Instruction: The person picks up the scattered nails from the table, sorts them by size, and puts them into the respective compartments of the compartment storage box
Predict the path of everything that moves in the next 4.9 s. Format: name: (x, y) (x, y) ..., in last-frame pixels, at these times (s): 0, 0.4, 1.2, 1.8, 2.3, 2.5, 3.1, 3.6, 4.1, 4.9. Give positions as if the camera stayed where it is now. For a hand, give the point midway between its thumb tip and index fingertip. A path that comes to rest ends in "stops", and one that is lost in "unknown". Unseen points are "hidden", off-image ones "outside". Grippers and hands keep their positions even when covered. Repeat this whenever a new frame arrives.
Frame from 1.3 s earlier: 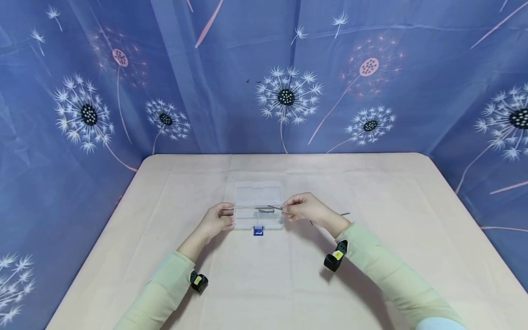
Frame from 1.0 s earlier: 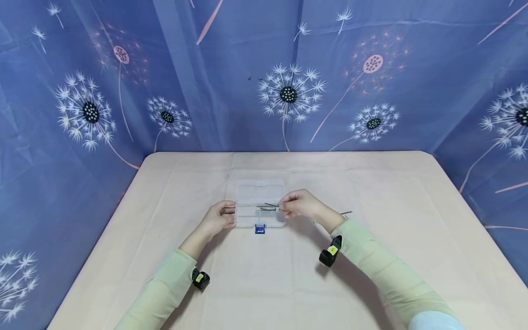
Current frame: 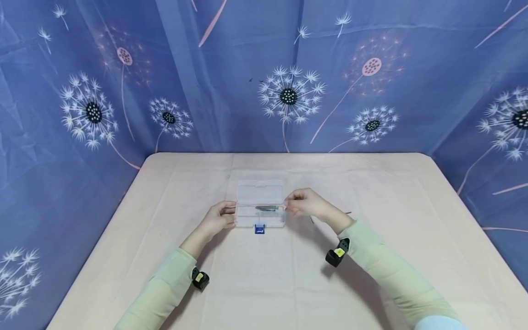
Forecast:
long steel nail: (348, 213) (348, 213) (348, 213) (348, 213) (336, 214) (336, 210) (329, 202) (314, 197) (298, 193) (275, 194)
right hand: (289, 205) (309, 208) (339, 212) (342, 216) (345, 215) (343, 213) (334, 204) (320, 201) (305, 196) (282, 197)

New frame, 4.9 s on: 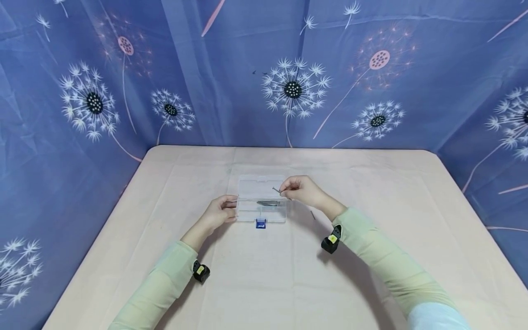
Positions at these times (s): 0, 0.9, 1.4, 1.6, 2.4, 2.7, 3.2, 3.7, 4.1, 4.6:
long steel nail: (278, 191) (267, 195) hidden hidden hidden hidden hidden hidden hidden hidden
right hand: (284, 193) (274, 196) (282, 194) (288, 195) (310, 201) (315, 207) (315, 213) stops

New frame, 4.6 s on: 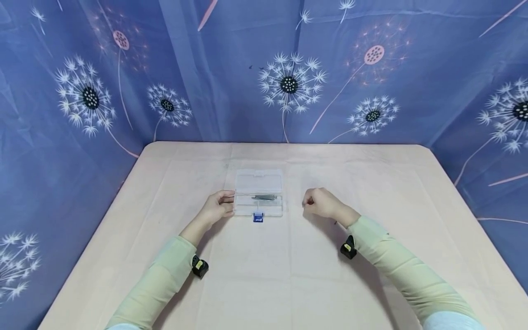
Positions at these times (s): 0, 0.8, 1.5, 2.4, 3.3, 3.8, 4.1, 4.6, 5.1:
short thin nail: (303, 205) (289, 199) (276, 201) hidden hidden hidden hidden hidden hidden
short steel nail: (344, 209) (344, 209) (344, 209) (344, 209) (344, 209) (344, 209) (346, 209) (344, 210) (332, 205)
right hand: (308, 207) (295, 199) (281, 201) (290, 207) (332, 208) (349, 211) (352, 212) (352, 211) (341, 208)

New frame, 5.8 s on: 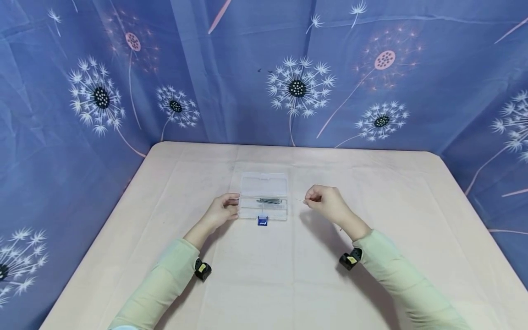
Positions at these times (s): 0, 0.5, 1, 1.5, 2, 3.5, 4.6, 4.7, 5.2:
short steel nail: (303, 202) (287, 202) (278, 210) (278, 210) (278, 210) hidden hidden hidden hidden
short steel nail: (338, 219) (338, 219) (338, 219) (338, 219) (338, 219) (340, 215) (308, 203) (305, 202) (288, 203)
right hand: (309, 201) (292, 203) (290, 205) (311, 205) (336, 210) (347, 217) (315, 205) (312, 204) (294, 204)

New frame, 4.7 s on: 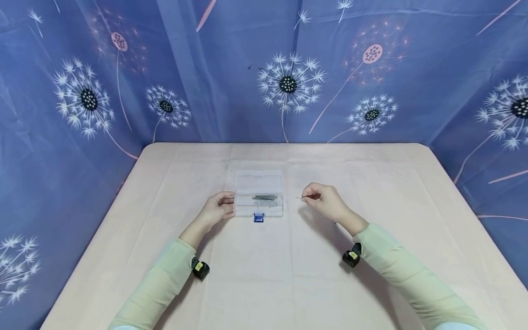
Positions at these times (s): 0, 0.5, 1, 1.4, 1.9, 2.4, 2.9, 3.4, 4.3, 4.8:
short steel nail: (299, 197) (282, 199) (275, 201) (273, 204) hidden hidden hidden hidden hidden hidden
right hand: (306, 199) (288, 200) (281, 202) (279, 204) (295, 201) (321, 200) (337, 214) (341, 220) stops

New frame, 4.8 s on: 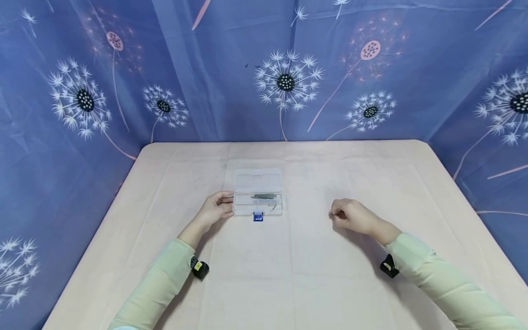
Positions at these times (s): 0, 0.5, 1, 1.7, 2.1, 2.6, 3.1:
short steel nail: (332, 214) (326, 210) (316, 208) (293, 203) (283, 202) (277, 203) (274, 204)
right hand: (339, 217) (331, 209) (322, 208) (300, 205) (289, 204) (282, 204) (280, 204)

